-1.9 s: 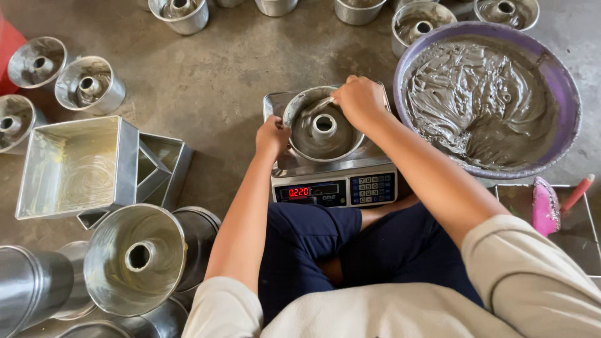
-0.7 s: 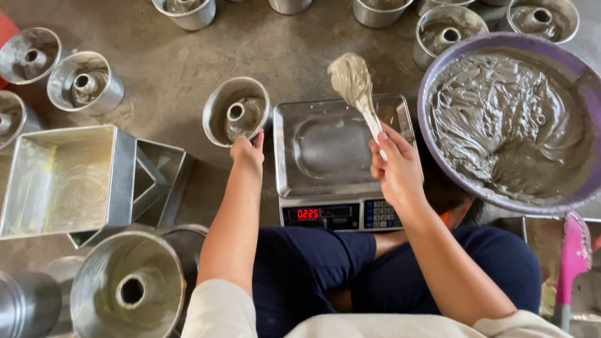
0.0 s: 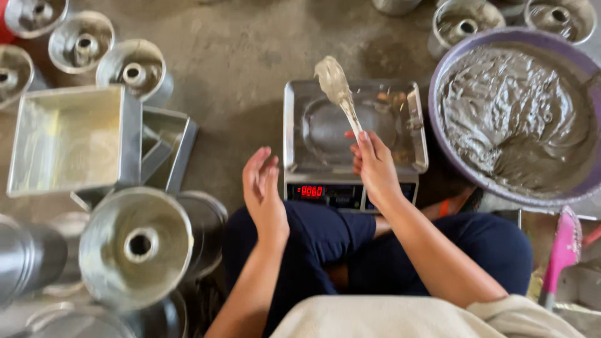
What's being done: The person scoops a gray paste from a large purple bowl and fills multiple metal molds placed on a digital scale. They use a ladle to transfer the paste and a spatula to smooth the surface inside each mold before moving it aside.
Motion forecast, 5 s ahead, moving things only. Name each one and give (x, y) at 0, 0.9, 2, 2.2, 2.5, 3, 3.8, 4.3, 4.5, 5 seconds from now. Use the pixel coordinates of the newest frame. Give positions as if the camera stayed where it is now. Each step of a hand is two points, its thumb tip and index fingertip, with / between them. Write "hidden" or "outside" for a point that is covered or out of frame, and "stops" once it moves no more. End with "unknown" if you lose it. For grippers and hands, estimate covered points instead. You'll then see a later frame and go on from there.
greased round metal tube mold: (137, 247) (137, 247) (260, 188) (345, 175) (387, 180) (392, 165) (383, 149) (386, 155) (407, 163) (413, 170)
white paste-coated ladle: (340, 92) (128, 135) (335, 98) (430, 103) (469, 109) (535, 133) (517, 141) (462, 141) (494, 99) (513, 144)
left hand: (270, 170)/(259, 153) (131, 283)/(140, 261) (244, 233)/(233, 197) (310, 210)/(304, 180) (346, 209)/(340, 180) (347, 191)/(349, 174) (340, 176)/(337, 157) (351, 181)/(334, 158) (360, 187)/(352, 161) (359, 192)/(364, 170)
right hand: (362, 135)/(348, 138) (176, 163)/(172, 167) (346, 132)/(332, 140) (430, 143)/(415, 147) (462, 158)/(447, 162) (526, 168)/(525, 156) (558, 145)/(547, 147) (480, 154)/(479, 156) (499, 130)/(497, 126) (553, 149)/(547, 151)

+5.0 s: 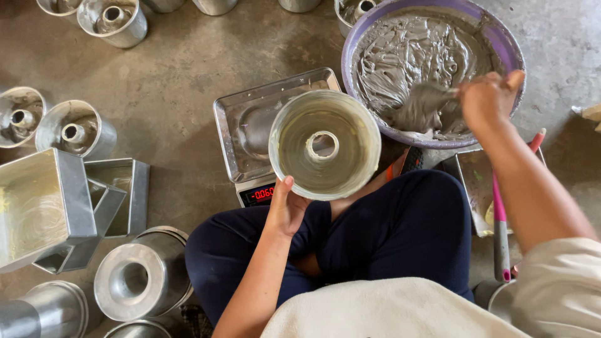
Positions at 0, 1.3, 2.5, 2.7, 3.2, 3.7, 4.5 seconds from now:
greased round metal tube mold: (324, 145) (342, 140) (332, 142) (326, 139) (323, 138) (344, 142) (323, 141)
white paste-coated ladle: (432, 100) (402, 47) (432, 127) (438, 115) (400, 81) (357, 102) (449, 102)
left hand: (288, 178)/(297, 158) (312, 161)/(308, 151) (292, 167)/(307, 160) (292, 165)/(301, 161) (293, 164)/(302, 159) (323, 171)/(306, 158) (300, 176)/(298, 160)
right hand: (464, 95)/(461, 98) (423, 70)/(424, 61) (461, 122)/(460, 120) (460, 114)/(466, 118) (418, 101)/(417, 108) (388, 94)/(391, 88) (475, 106)/(474, 112)

